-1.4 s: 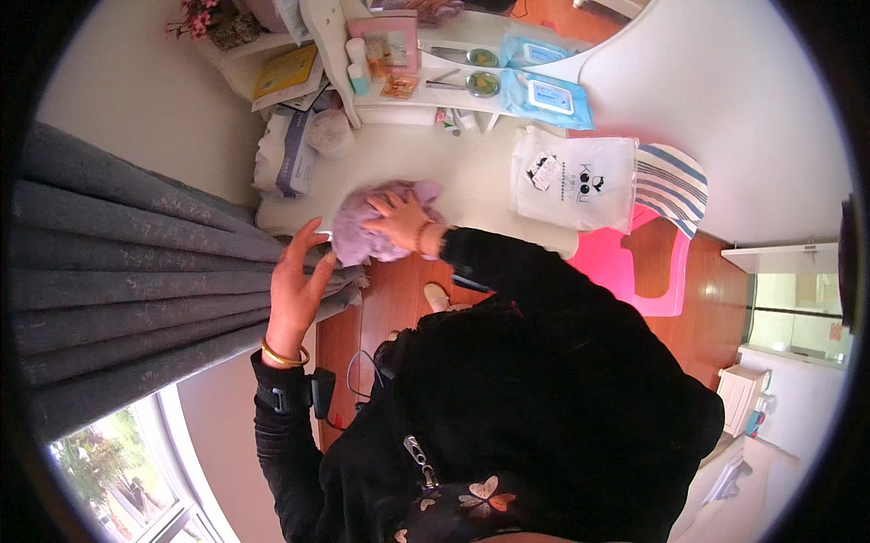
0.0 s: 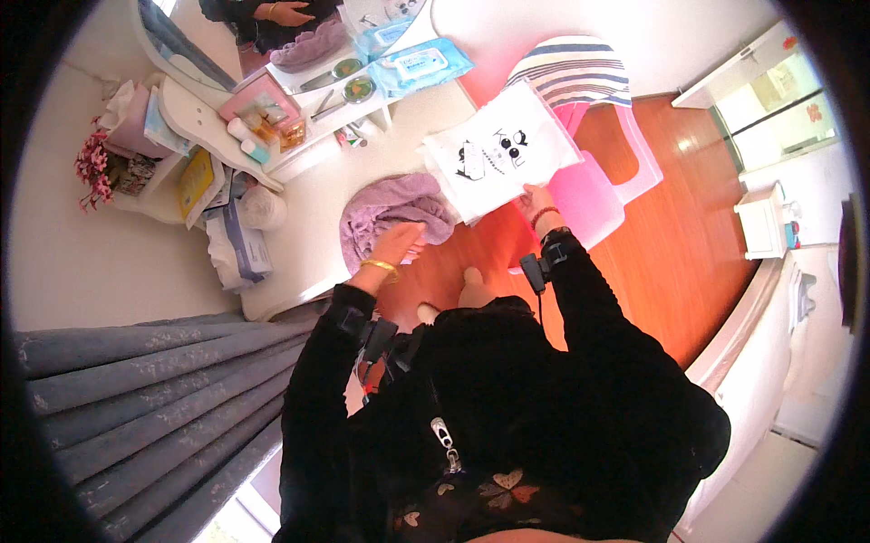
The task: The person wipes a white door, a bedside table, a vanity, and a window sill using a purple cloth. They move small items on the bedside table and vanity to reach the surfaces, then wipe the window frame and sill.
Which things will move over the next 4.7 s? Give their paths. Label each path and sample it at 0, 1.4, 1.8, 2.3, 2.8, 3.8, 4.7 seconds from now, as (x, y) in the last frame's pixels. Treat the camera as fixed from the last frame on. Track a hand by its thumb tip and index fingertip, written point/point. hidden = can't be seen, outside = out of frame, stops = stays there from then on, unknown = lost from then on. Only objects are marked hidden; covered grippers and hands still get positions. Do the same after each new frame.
purple cloth: (391, 217) (384, 214) (441, 150) (425, 122) (441, 202) (499, 220) (381, 268)
white printed plastic bag: (500, 152) (312, 250) (318, 252) (340, 262) (347, 217) (431, 164) (450, 158)
left hand: (420, 227)/(419, 228) (307, 268)/(282, 258) (315, 271)/(292, 262) (337, 266)/(313, 253) (340, 219)/(317, 203) (424, 149)/(409, 141) (310, 327)/(298, 319)
right hand: (523, 183)/(525, 179) (385, 248)/(362, 224) (458, 143)/(439, 131) (435, 123)/(425, 100) (443, 237)/(426, 213) (512, 230)/(494, 228) (390, 254)/(370, 259)

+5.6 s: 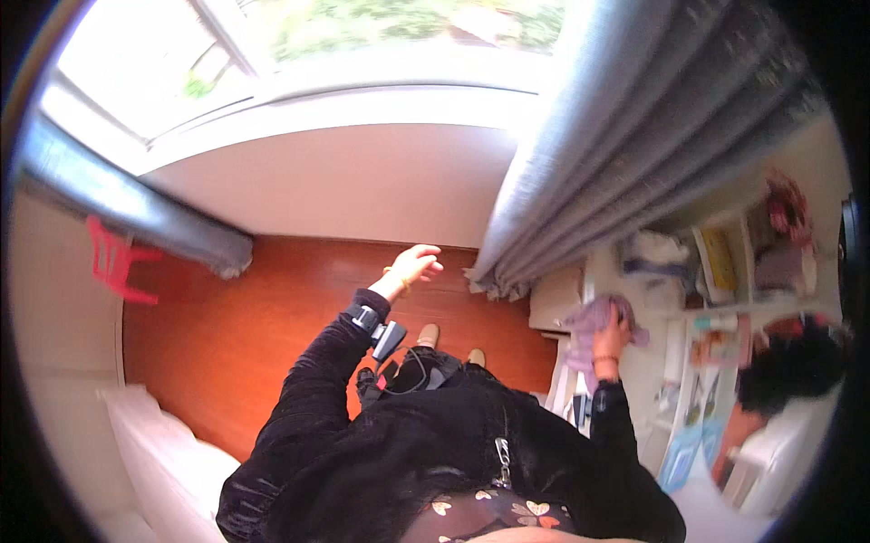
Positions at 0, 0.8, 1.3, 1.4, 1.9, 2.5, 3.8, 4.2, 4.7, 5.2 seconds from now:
purple cloth: (602, 330) (424, 146) (506, 70) (492, 72) (359, 108) (544, 127) (565, 78) (427, 62) (333, 103) (520, 104)
left hand: (433, 255)/(437, 249) (301, 285)/(304, 278) (268, 299)/(271, 294) (269, 300)/(273, 296) (295, 153)/(286, 133) (288, 162)/(282, 131) (306, 166)/(303, 135) (318, 167)/(311, 122) (253, 156)/(252, 142) (234, 174)/(227, 140)
right hand: (597, 327)/(610, 300) (448, 142)/(442, 115) (492, 77)/(496, 62) (478, 79)/(472, 66) (356, 117)/(347, 93) (554, 115)/(570, 112) (562, 70)/(593, 70) (409, 76)/(442, 52) (335, 128)/(330, 110) (493, 117)/(540, 97)

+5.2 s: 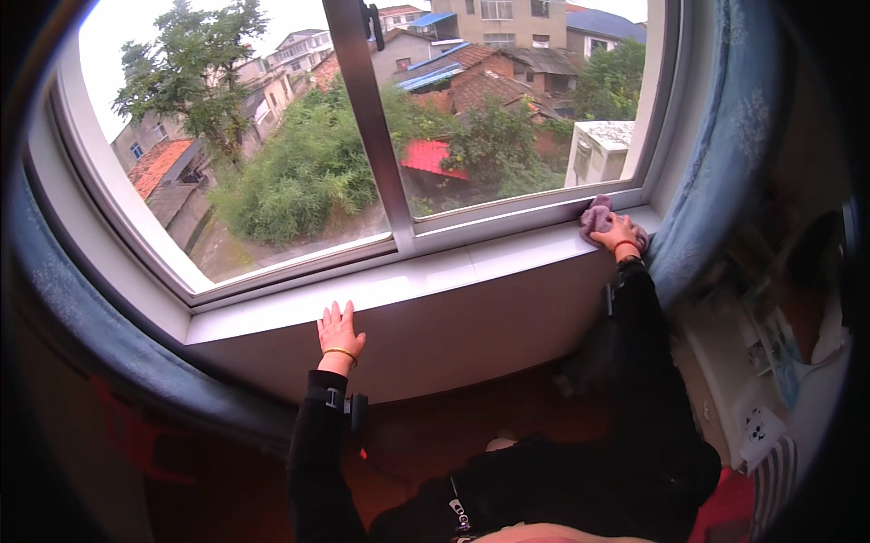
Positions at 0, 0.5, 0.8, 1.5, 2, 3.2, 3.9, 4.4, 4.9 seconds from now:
purple cloth: (605, 223) (497, 264) (582, 236) (612, 224) (383, 278) (398, 278) (221, 312) (247, 320) (269, 299)
left hand: (362, 338)/(344, 302) (354, 345)/(336, 303) (342, 349)/(330, 308) (360, 341)/(335, 308) (361, 336)/(351, 310) (311, 345)/(297, 325) (226, 364)/(225, 356) (221, 351)/(221, 343) (251, 355)/(236, 329)
right hand: (593, 238)/(612, 213) (488, 298)/(480, 270) (593, 258)/(591, 232) (598, 228)/(610, 213) (348, 299)/(361, 275) (375, 289)/(379, 275) (203, 321)/(207, 316) (245, 330)/(243, 316) (262, 297)/(266, 275)

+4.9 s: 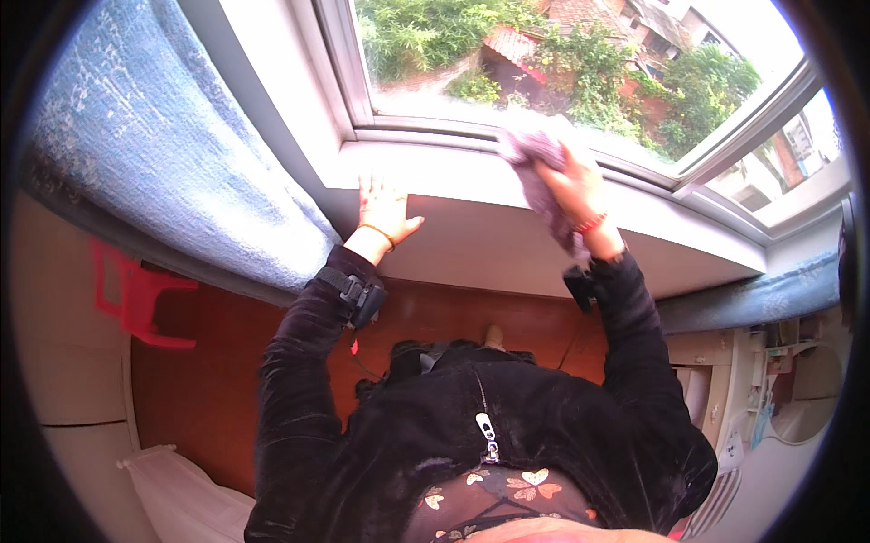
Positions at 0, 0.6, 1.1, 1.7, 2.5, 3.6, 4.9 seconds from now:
purple cloth: (541, 170) (463, 151) (511, 145) (562, 173) (510, 158) (633, 150) (642, 182)
left hand: (415, 218)/(401, 175) (406, 217)/(402, 173) (414, 221)/(402, 179) (399, 214)/(390, 180) (395, 208)/(376, 168) (401, 213)/(391, 167) (396, 214)/(390, 173)
right hand: (533, 163)/(546, 137) (470, 152)/(462, 142) (497, 157)/(487, 142) (567, 172)/(557, 158) (472, 163)/(459, 156) (621, 149)/(651, 132) (666, 161)/(687, 161)

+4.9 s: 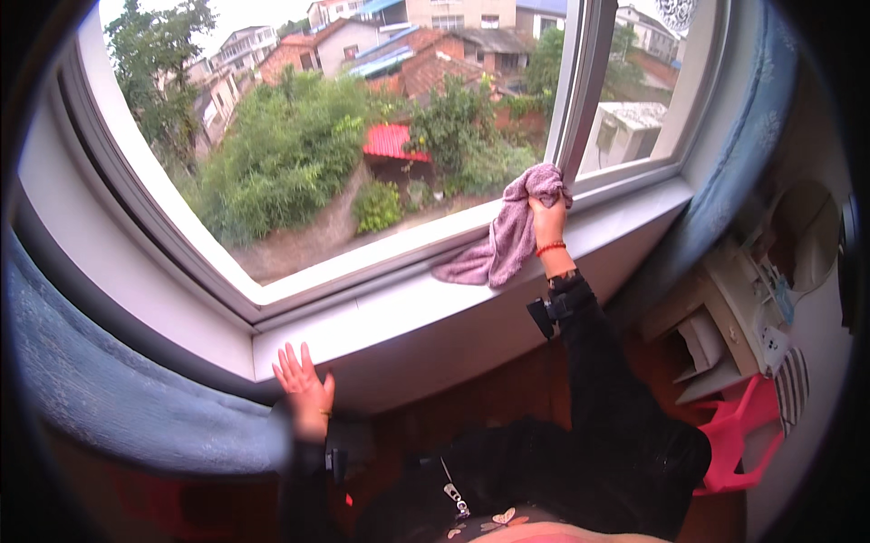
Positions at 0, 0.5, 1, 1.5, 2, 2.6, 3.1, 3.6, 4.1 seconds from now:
purple cloth: (519, 224) (557, 71) (222, 235) (407, 213) (526, 46) (220, 226) (369, 120) (556, 62) outside
left hand: (326, 374)/(302, 345) (341, 377)/(309, 339) (347, 372)/(314, 335) (340, 376)/(313, 338) (347, 375)/(311, 338) (341, 373)/(313, 336) (330, 372)/(308, 337) (326, 371)/(303, 340) (340, 365)/(309, 331)
right hand: (529, 189)/(548, 174) (545, 52)/(567, 35) (211, 255)/(193, 234) (407, 227)/(397, 210) (492, 26)/(518, 9) (197, 249)/(179, 245) (341, 68)/(341, 41) (534, 56)/(549, 27) outside

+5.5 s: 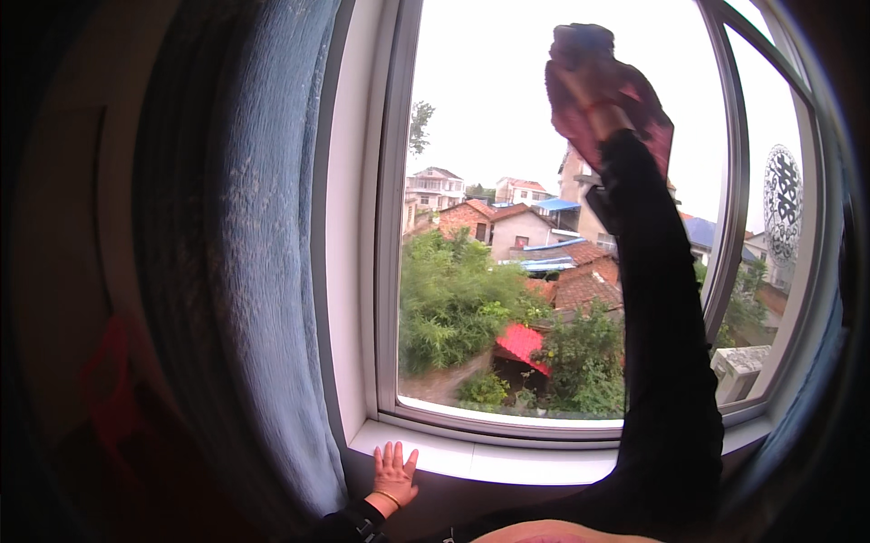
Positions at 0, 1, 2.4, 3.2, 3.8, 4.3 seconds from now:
purple cloth: (605, 98) (431, 86) (511, 199) (644, 224) (552, 299) (592, 347)
left hand: (416, 487)/(415, 452) (414, 489)/(417, 454) (411, 484)/(417, 451) (405, 485)/(411, 451) (406, 485)/(411, 445) (393, 481)/(400, 442)
right hand: (560, 62)/(571, 52) (394, 49)/(407, 37) (488, 180)/(484, 172) (637, 200)/(641, 183) (522, 280)/(524, 271) (586, 348)/(581, 339)

